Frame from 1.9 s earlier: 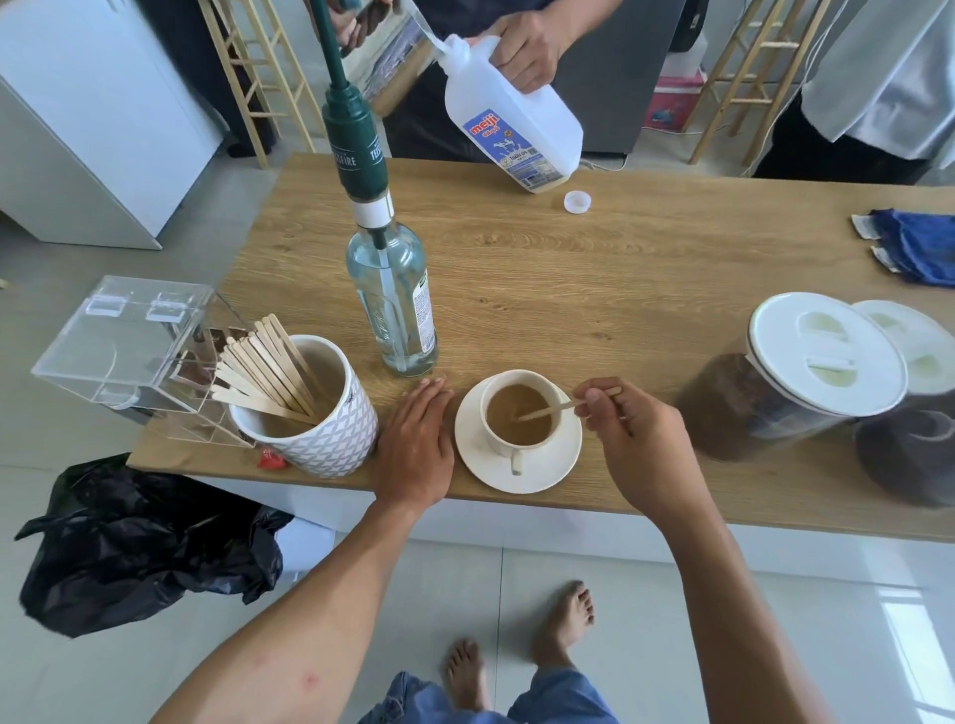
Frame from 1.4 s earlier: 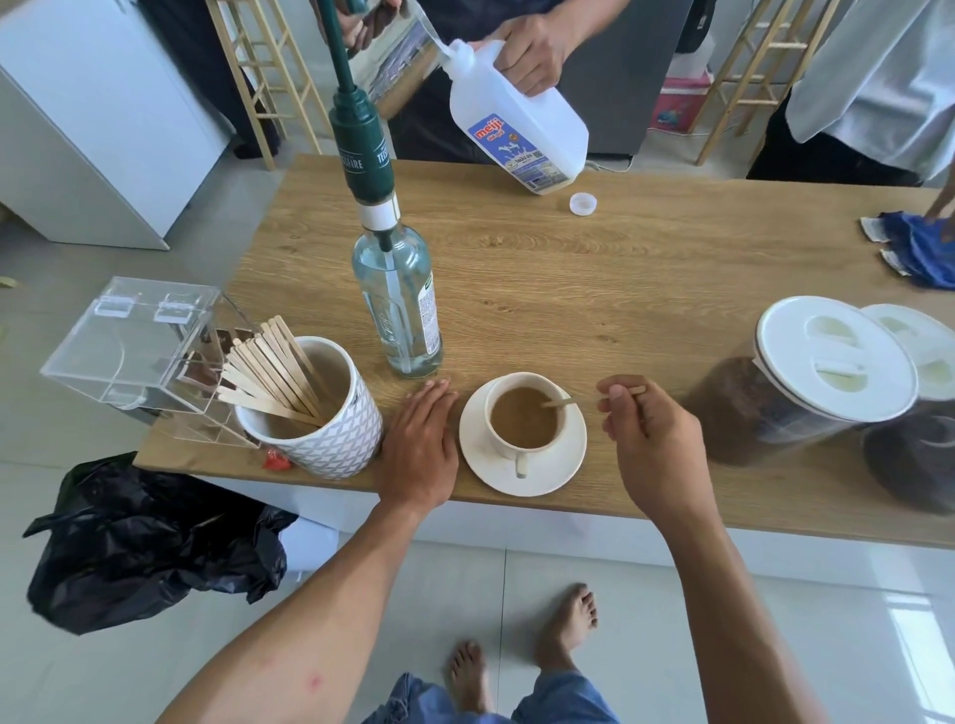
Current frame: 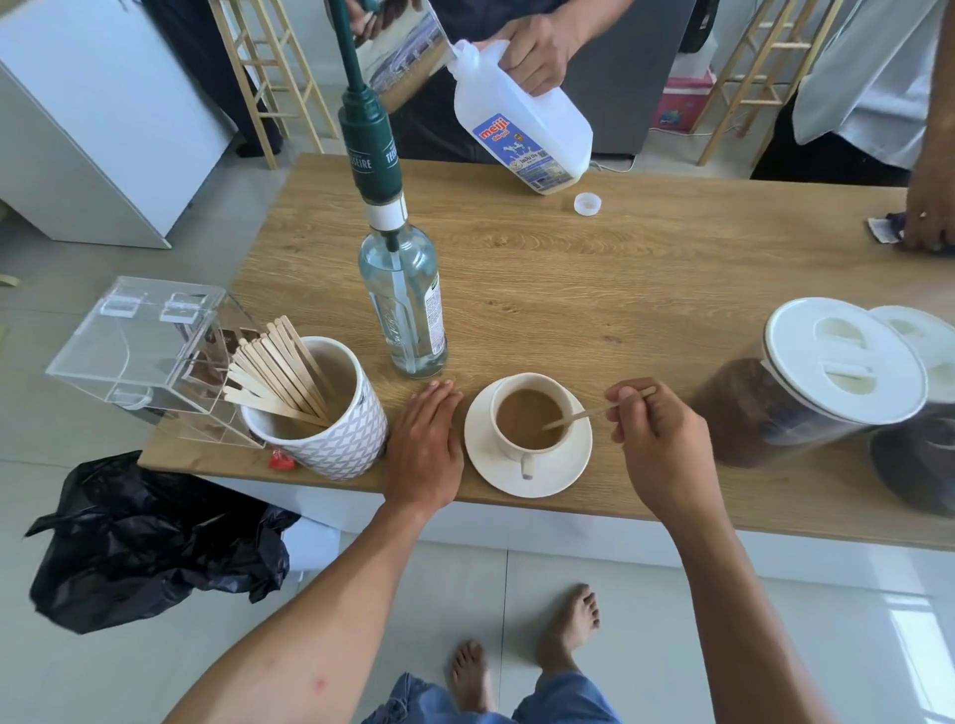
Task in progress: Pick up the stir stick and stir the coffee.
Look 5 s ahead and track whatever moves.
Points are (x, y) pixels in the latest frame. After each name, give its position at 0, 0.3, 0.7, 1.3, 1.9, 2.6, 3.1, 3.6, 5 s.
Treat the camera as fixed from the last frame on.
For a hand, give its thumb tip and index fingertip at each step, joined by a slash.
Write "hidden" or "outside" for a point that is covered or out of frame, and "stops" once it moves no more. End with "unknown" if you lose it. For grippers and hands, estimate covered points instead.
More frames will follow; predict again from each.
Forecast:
right hand: (626, 392)/(604, 401) (623, 391)/(600, 399) (607, 397)/(586, 407) (608, 396)/(586, 407) (615, 390)/(593, 402) (607, 385)/(589, 395) (618, 385)/(596, 395) stops

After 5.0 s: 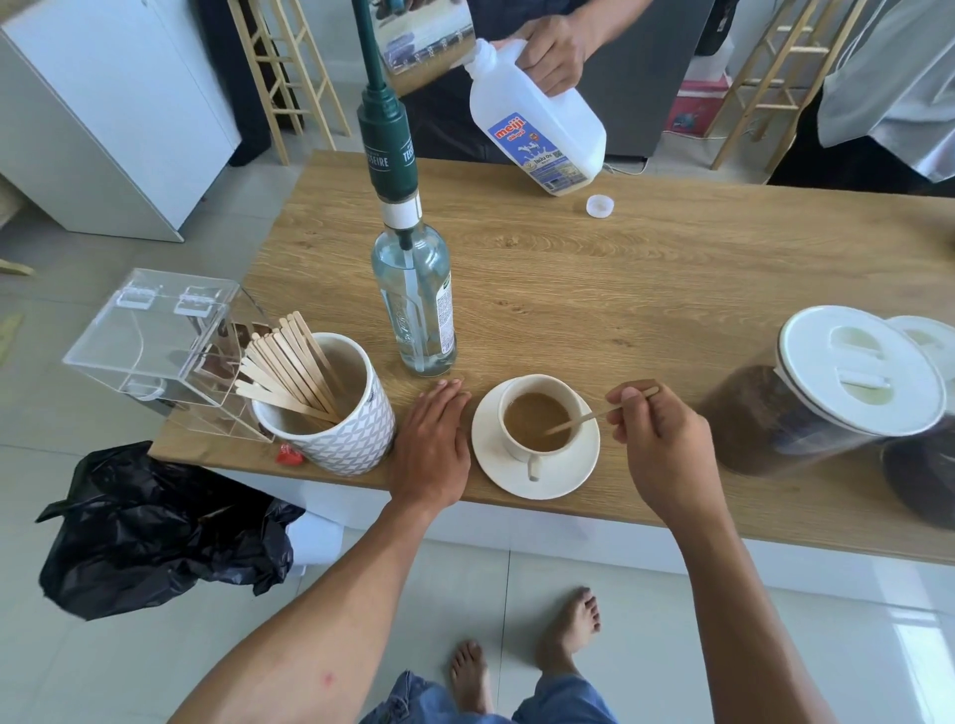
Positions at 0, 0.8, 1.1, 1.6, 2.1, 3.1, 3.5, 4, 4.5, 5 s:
right hand: (633, 392)/(608, 402) (617, 396)/(596, 404) (609, 398)/(587, 407) (626, 394)/(605, 402) (631, 398)/(608, 407) (617, 387)/(598, 395) (609, 395)/(591, 403) (628, 386)/(610, 394) (622, 394)/(600, 405) (620, 392)/(599, 400)

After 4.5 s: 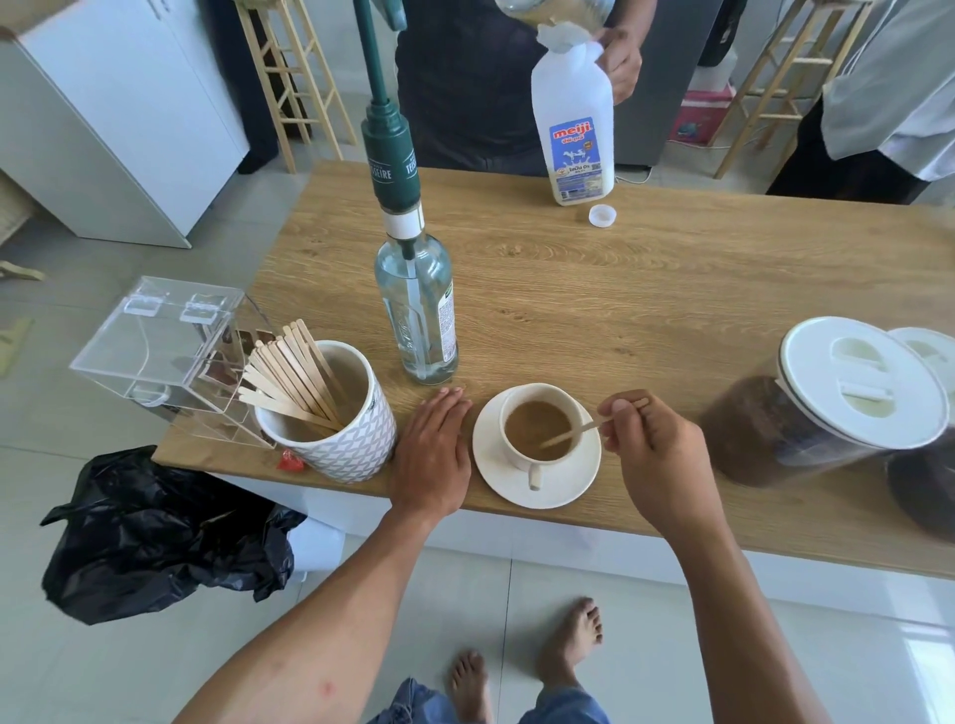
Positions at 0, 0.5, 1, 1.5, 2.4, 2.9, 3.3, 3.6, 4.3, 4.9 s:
right hand: (624, 405)/(601, 416) (621, 403)/(600, 411) (633, 397)/(611, 407) (622, 401)/(600, 411) (621, 407)/(600, 418) (605, 412)/(586, 417) (602, 419)/(581, 426) (604, 420)/(583, 428) (625, 405)/(603, 415) (634, 414)/(610, 427)

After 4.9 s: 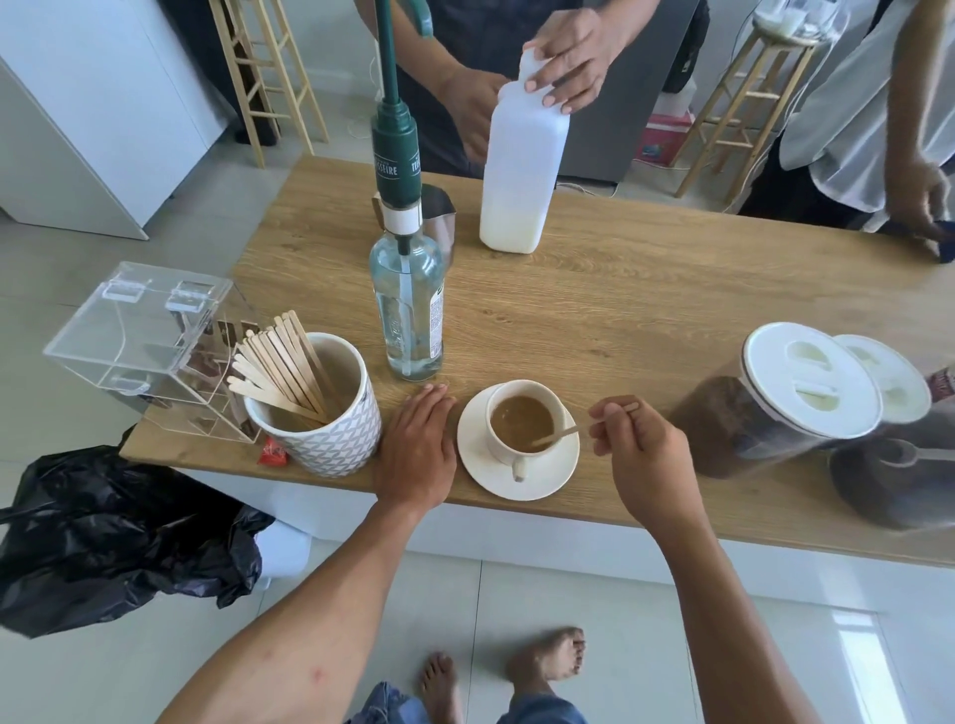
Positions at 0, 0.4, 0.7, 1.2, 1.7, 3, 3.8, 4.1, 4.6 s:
wooden stir stick: (582, 427) (582, 412) (585, 408) (585, 418) (573, 421) stops

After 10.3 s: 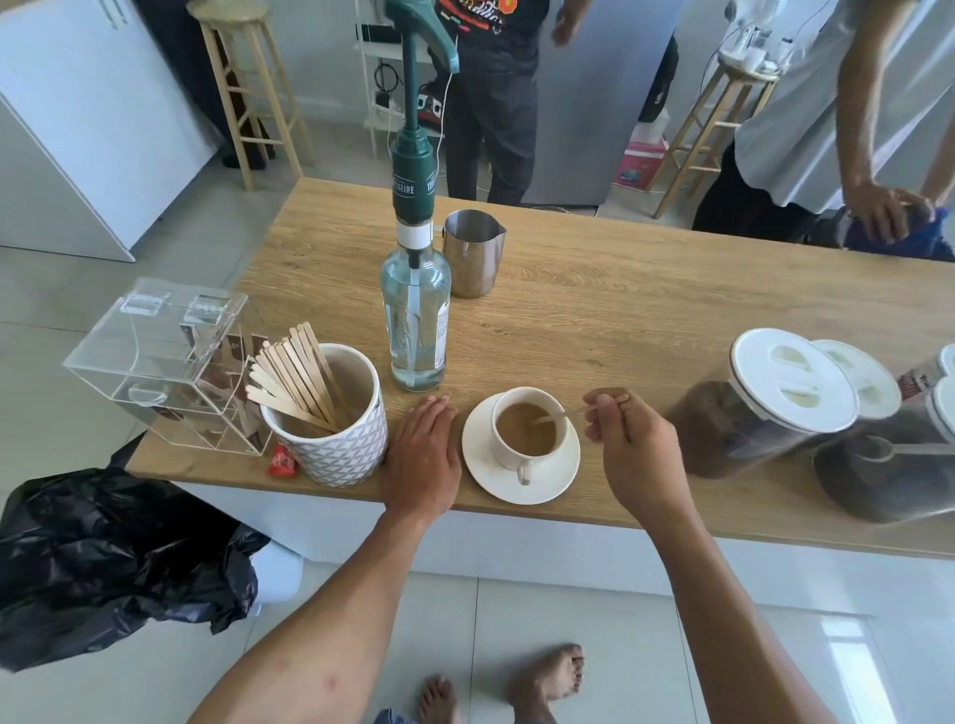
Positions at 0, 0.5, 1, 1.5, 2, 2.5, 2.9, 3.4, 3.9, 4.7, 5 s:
wooden stir stick: (577, 412) (586, 418) (575, 427) (573, 417) (586, 416) (585, 418) (577, 422) (575, 415) (583, 424) (575, 451) (587, 452)
left hand: (446, 431)/(450, 409) (448, 429)/(451, 410) (449, 431)/(453, 411) (447, 432)/(452, 412) (448, 430)/(453, 411) (447, 432)/(454, 412) (445, 433)/(453, 412) (446, 432)/(452, 413) (442, 444)/(451, 416) (459, 453)/(461, 471) (444, 469)/(449, 493)
right hand: (606, 398)/(586, 408) (612, 398)/(591, 409) (605, 412)/(584, 421) (601, 409)/(580, 417) (623, 403)/(599, 411) (617, 401)/(595, 409) (612, 405)/(590, 416) (609, 408)/(586, 414) (614, 413)/(595, 416) (592, 428)/(578, 434) (614, 437)/(592, 433)

